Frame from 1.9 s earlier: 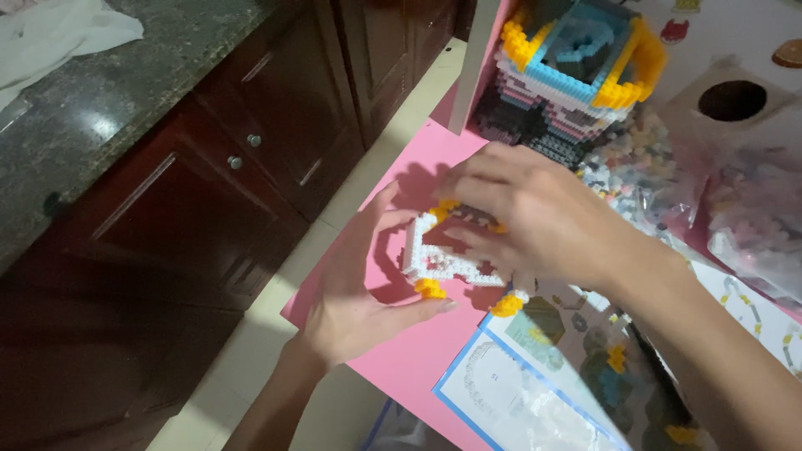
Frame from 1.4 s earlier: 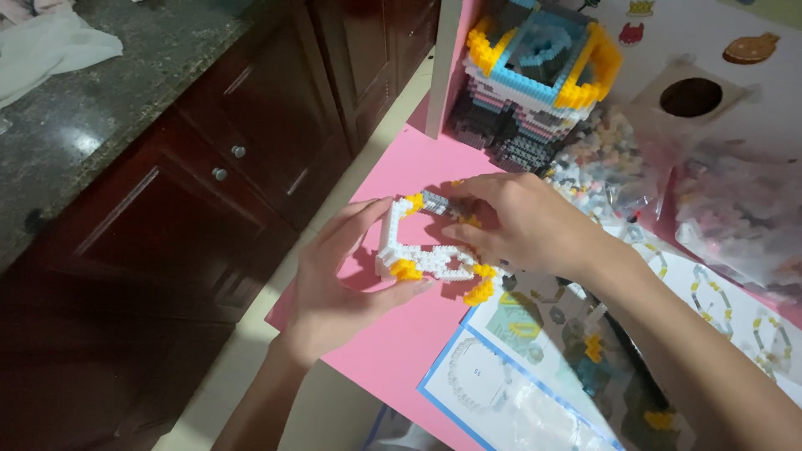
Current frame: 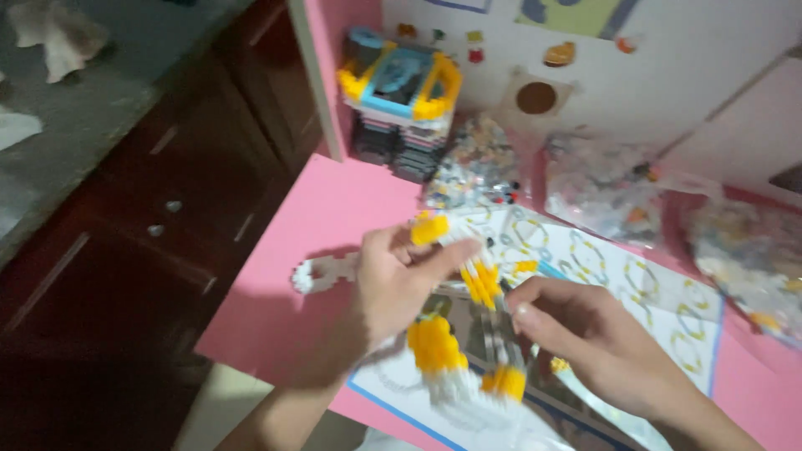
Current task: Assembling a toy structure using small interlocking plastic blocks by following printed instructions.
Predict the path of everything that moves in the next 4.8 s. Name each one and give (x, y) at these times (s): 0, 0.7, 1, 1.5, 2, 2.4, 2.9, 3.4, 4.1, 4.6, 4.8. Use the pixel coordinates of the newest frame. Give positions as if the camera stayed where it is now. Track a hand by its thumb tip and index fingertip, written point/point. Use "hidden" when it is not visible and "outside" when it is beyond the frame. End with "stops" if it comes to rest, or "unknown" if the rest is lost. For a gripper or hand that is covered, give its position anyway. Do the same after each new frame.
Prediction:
white and yellow block ring with grey bar: (466, 307) (554, 349) (556, 337) (536, 343) (526, 330) (485, 323) (497, 297) (326, 185) (332, 200) (339, 204) (339, 204)
short white block strip with yellow ends: hidden (597, 327) (596, 323) (594, 318) (592, 313) (661, 290) (614, 292) (387, 182) (373, 172) (341, 201) (353, 245)
left hand: (472, 245)/(467, 240) (599, 324)/(600, 313) (596, 308)/(574, 324) (570, 311)/(531, 315) (557, 305)/(515, 311) (550, 284)/(524, 291) (493, 227)/(481, 223) (284, 147)/(266, 129) (282, 218)/(291, 178) (322, 185)/(345, 212) (355, 228)/(379, 241)
right hand: (516, 309)/(510, 335) (599, 304)/(595, 304) (580, 301)/(574, 295) (570, 311)/(571, 315) (593, 302)/(600, 312) (661, 290)/(660, 290) (569, 257)/(580, 290) (358, 188)/(422, 189) (343, 181)/(375, 178) (346, 228)/(308, 137) (378, 251)/(304, 148)

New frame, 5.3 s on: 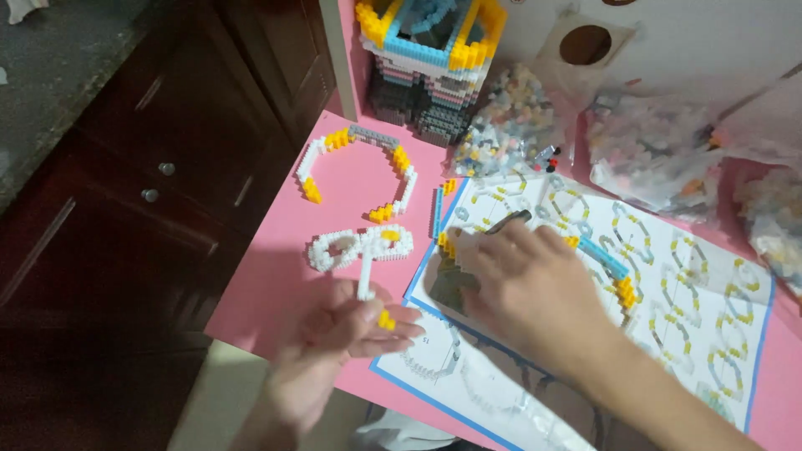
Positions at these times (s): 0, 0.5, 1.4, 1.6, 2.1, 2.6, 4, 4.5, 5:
short white block strip with yellow ends: (371, 278) (357, 277) (382, 285) (422, 300) (559, 351) (589, 339) (620, 259) (587, 263) (596, 253)
white and yellow block arc with blue bar: (442, 220) (511, 239) (571, 358) (679, 358) (673, 360) (697, 392) (729, 305) (679, 323) (669, 328)
left hand: (370, 303)/(385, 313) (365, 301)/(381, 287) (377, 306)/(393, 303) (408, 342)/(427, 309) (566, 359)/(556, 314) (614, 347)/(594, 323) (638, 260)/(636, 243) (607, 265)/(616, 257) (621, 250)/(620, 264)
right hand: (469, 287)/(462, 247) (480, 280)/(481, 264) (623, 424)/(614, 413) (746, 403)/(710, 431) (728, 410)/(719, 404) outside/(710, 419) (760, 260)/(706, 271) (661, 264)/(663, 286) (654, 269)/(651, 289)

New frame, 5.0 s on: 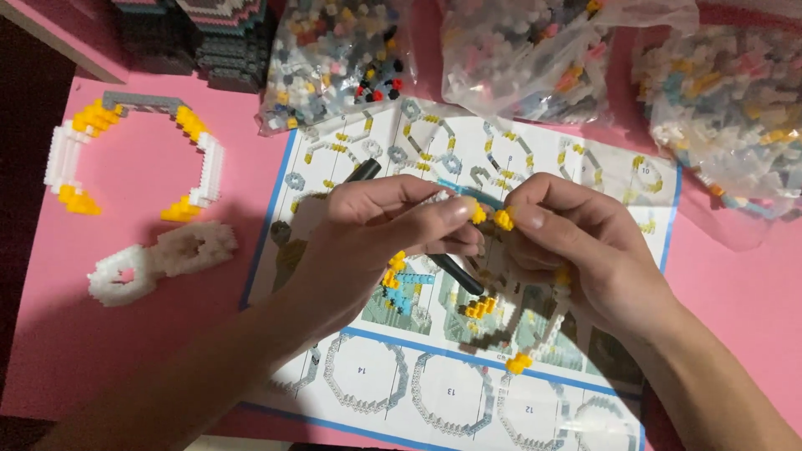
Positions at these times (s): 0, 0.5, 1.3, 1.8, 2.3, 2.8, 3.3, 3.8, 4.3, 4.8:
short white block strip with yellow ends: (436, 215) (426, 216) (446, 220) (429, 236) stops
white and yellow block arc with blue bar: (551, 278) (553, 275) (530, 290) (532, 296) (536, 295) (538, 297) (538, 296) (536, 296) stops
left hand: (459, 208)/(474, 220) (441, 204)/(448, 154) (451, 206)/(459, 200) (457, 214)/(466, 213) (455, 219)/(462, 211) (454, 222)/(458, 215) (451, 224)/(456, 219) (451, 223)/(456, 217) (449, 224)/(455, 216) (446, 218)/(448, 211)
right hand: (522, 212)/(523, 238) (523, 210)/(515, 228) (509, 217)/(503, 248) (503, 227)/(499, 262) (503, 227)/(499, 265) (503, 227)/(506, 267) (500, 227)/(496, 265) stops

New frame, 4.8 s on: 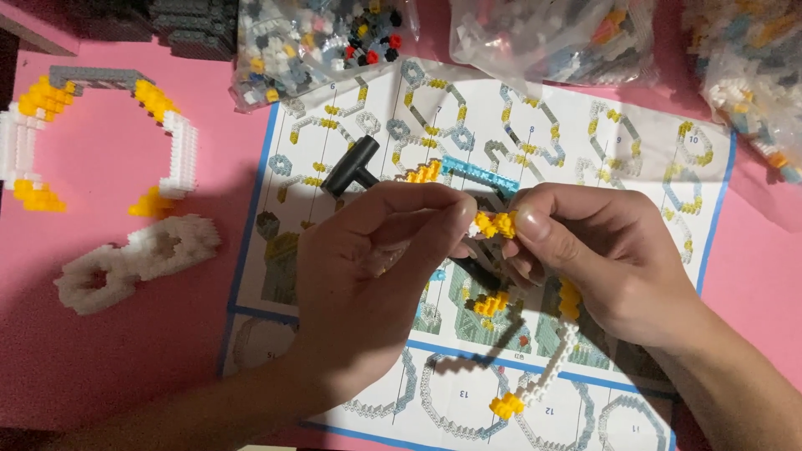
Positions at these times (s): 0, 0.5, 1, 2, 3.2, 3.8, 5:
white and yellow block ring with grey bar: (96, 140) (96, 140) (96, 140) (96, 140) (96, 140) (96, 140) (117, 148)
short white block strip with yellow ends: (436, 231) (435, 234) (434, 231) (435, 234) (160, 409) outside outside
white and yellow block arc with blue bar: (561, 298) (562, 299) (561, 298) (554, 310) (407, 340) outside (123, 98)
left hand: (458, 214)/(461, 203) (457, 219)/(462, 205) (458, 220)/(458, 196) (452, 219)/(454, 196) outside outside outside
right hand: (521, 220)/(514, 259) (519, 223)/(514, 262) (515, 218)/(510, 256) (503, 216)/(509, 259) (363, 304)/(361, 300) (92, 115)/(126, 89) (178, 132)/(221, 109)

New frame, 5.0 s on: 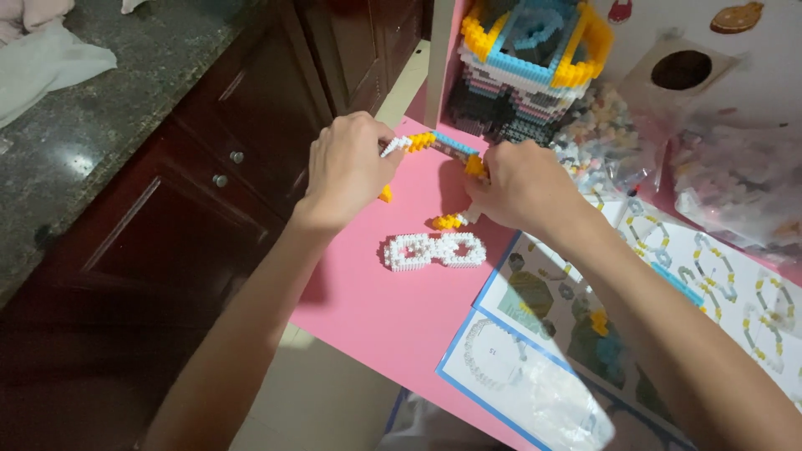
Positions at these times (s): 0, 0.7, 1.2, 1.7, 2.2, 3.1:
white and yellow block ring with grey bar: (434, 188) (567, 349) outside outside outside outside
short white block strip with yellow ends: (393, 149) (503, 305) (579, 423) (591, 422) (593, 424) hidden
white and yellow block arc with blue bar: (461, 165) (624, 322) (686, 450) (692, 447) (688, 442) (723, 443)
left hand: (389, 151)/(395, 151) (527, 302)/(520, 291) (612, 404)/(614, 392) (635, 421)/(627, 388) (625, 417)/(629, 387) outside/(694, 402)
right hand: (472, 193)/(494, 189) (639, 346)/(695, 388) outside outside outside/(698, 444) outside/(724, 434)

